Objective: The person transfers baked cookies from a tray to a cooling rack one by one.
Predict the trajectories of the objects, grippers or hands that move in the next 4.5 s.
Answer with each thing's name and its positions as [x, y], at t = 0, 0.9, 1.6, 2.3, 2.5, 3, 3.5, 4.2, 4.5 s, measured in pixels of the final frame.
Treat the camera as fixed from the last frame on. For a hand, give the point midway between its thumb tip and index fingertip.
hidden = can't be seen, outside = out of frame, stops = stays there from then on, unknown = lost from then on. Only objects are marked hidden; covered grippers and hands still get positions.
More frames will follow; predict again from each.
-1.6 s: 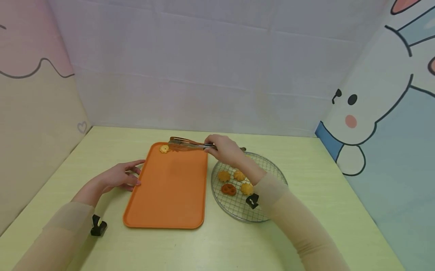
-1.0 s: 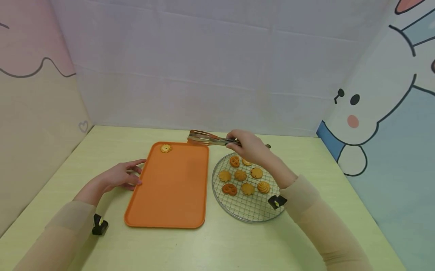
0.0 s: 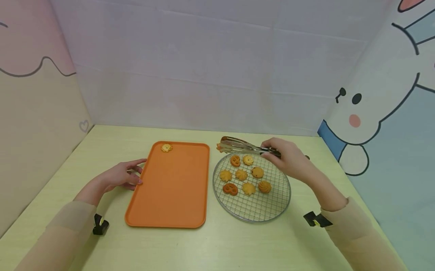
metal tongs: [260, 150] [275, 181] [276, 198] [277, 198] [277, 198] [277, 195] [271, 186] [260, 169] [257, 164]
golden flower-shaped cookie: [222, 147] [240, 183] [243, 203] [241, 207] stops
right hand: [260, 153] [276, 183] [277, 199] [276, 200] [275, 199] [275, 196] [269, 187] [257, 171] [254, 166]

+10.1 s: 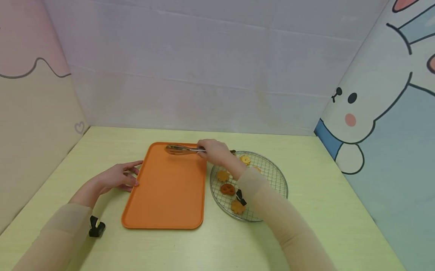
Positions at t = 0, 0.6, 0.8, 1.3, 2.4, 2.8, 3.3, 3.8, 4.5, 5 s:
metal tongs: [198, 151] [210, 144] [218, 143] [233, 146] [282, 173] [289, 188] [290, 194] [289, 195] [291, 197] [295, 176]
pale ring-shaped cookie: [171, 150] [181, 142] [188, 141] [200, 144] [246, 168] [255, 183] [256, 194] [255, 197] [254, 202] [254, 202]
right hand: [196, 154] [209, 146] [216, 146] [232, 148] [282, 176] [289, 190] [287, 197] [288, 198] [290, 198] [292, 178]

